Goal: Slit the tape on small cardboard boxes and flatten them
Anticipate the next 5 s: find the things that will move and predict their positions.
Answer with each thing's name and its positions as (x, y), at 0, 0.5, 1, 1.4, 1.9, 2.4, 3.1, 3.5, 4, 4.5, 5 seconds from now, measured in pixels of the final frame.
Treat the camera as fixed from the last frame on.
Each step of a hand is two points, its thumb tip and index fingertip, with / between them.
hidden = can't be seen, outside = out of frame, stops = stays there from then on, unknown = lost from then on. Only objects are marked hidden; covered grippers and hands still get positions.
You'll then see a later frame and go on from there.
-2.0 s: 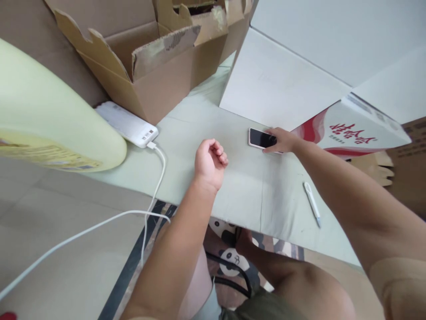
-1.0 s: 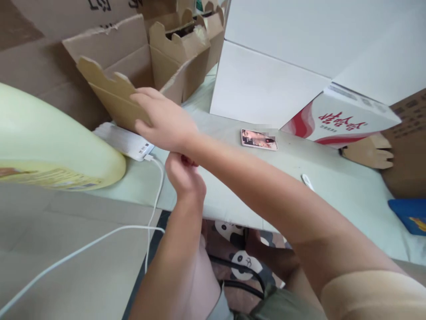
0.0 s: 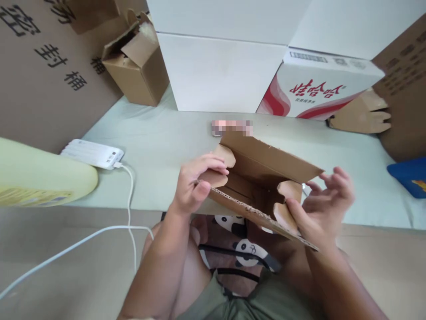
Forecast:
small brown taped cardboard box: (256, 185) (273, 192) (259, 158) (278, 180) (253, 191) (253, 192) (278, 206) (274, 208) stops
white utility knife: (306, 189) (306, 189) (306, 189) (306, 189) (306, 189) (294, 170) (360, 184) (307, 190) (305, 194) (300, 196) (299, 195)
left hand: (210, 179)/(228, 175) (237, 166)/(245, 166) (213, 152)/(215, 156) (251, 181)/(244, 204) (213, 158)/(209, 153) (225, 165)/(223, 151) (245, 172)/(246, 158) stops
right hand: (285, 197)/(324, 175) (323, 212)/(301, 193) (296, 216)/(278, 187) (329, 212)/(310, 186) (295, 201)/(282, 185) (295, 181)/(297, 173) (322, 181)/(335, 177) (283, 190)/(276, 177) (280, 192)/(272, 182) (276, 194)/(270, 187) (276, 194)/(269, 186)

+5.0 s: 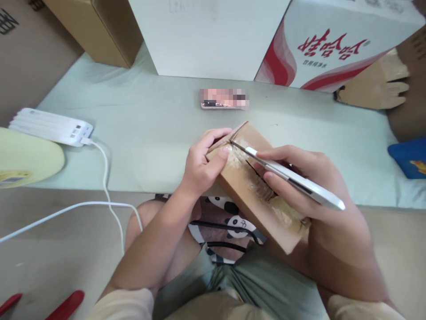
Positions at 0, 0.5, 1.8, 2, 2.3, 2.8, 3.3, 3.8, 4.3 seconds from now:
small brown taped cardboard box: (260, 188) (260, 188) (261, 187) (262, 186) (266, 185) (265, 184) (267, 187) (267, 184) (237, 122)
white utility knife: (292, 178) (294, 178) (351, 185) (373, 170) (398, 152) (298, 148) (294, 141) (296, 141) (318, 129)
left hand: (230, 150)/(234, 136) (232, 149)/(234, 136) (233, 149)/(235, 136) (232, 149)/(233, 135) (233, 147)/(232, 134) (232, 147)/(231, 134) (234, 152)/(231, 145) (215, 136)/(215, 136) (149, 110)/(166, 107)
right hand: (265, 175)/(257, 166) (267, 176)/(259, 167) (299, 177)/(294, 183) unknown

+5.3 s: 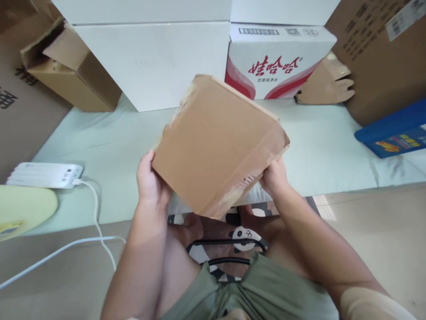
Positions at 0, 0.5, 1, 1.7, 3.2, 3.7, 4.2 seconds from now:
small brown taped cardboard box: (218, 144) (236, 130) (222, 137) (223, 138) (218, 150) (209, 171) (185, 138)
left hand: (153, 148)/(167, 147) (199, 178)/(192, 155) (187, 173)/(177, 146) (196, 163)/(182, 139) (179, 173)/(180, 180) unknown
right hand: (258, 149)/(253, 146) (261, 152)/(262, 139) (265, 149)/(257, 149) (243, 171)/(245, 154) (260, 152)/(258, 147) (258, 158)/(252, 152) (256, 152)/(257, 154)

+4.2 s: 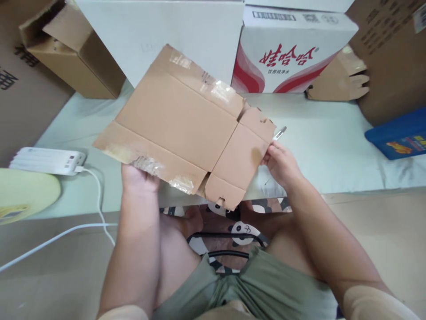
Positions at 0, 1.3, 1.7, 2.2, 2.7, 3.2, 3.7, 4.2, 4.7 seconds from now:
small brown taped cardboard box: (190, 129) (345, 78) stops
small brown taped cardboard box: (76, 55) (76, 55) (76, 55) (76, 55) (76, 55) (76, 55) (9, 64) (164, 135) (220, 172)
left hand: (141, 131)/(162, 135) (149, 143)/(141, 157) (150, 142)/(141, 159) (135, 141)/(128, 162) (125, 144)/(117, 164) (103, 149)/(93, 169) (94, 151)/(84, 171) (51, 155)/(56, 147) (179, 149)/(183, 134)

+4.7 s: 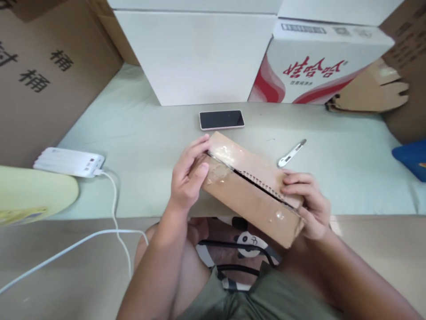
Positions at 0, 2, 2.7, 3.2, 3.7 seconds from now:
small brown taped cardboard box: (250, 189) hidden (219, 159) (219, 158) (215, 156)
white utility knife: (291, 154) (301, 166) (296, 161) (293, 157) (292, 160)
right hand: (297, 206)/(280, 194) (298, 184)/(284, 190) (310, 176)/(289, 152) (302, 176)/(291, 155) (305, 181)/(290, 157)

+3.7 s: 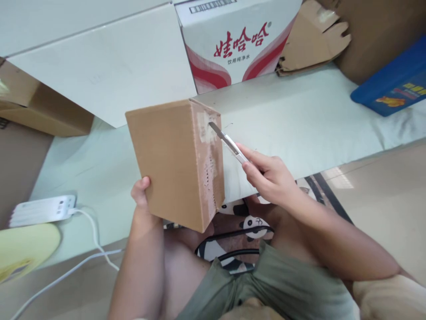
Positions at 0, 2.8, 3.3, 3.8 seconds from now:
small brown taped cardboard box: (176, 163) hidden hidden (176, 148)
white utility knife: (232, 147) (224, 160) (234, 158) (243, 142)
right hand: (242, 164)/(230, 144) (232, 185)/(219, 162) (242, 176)/(230, 155) (244, 156)/(237, 146)

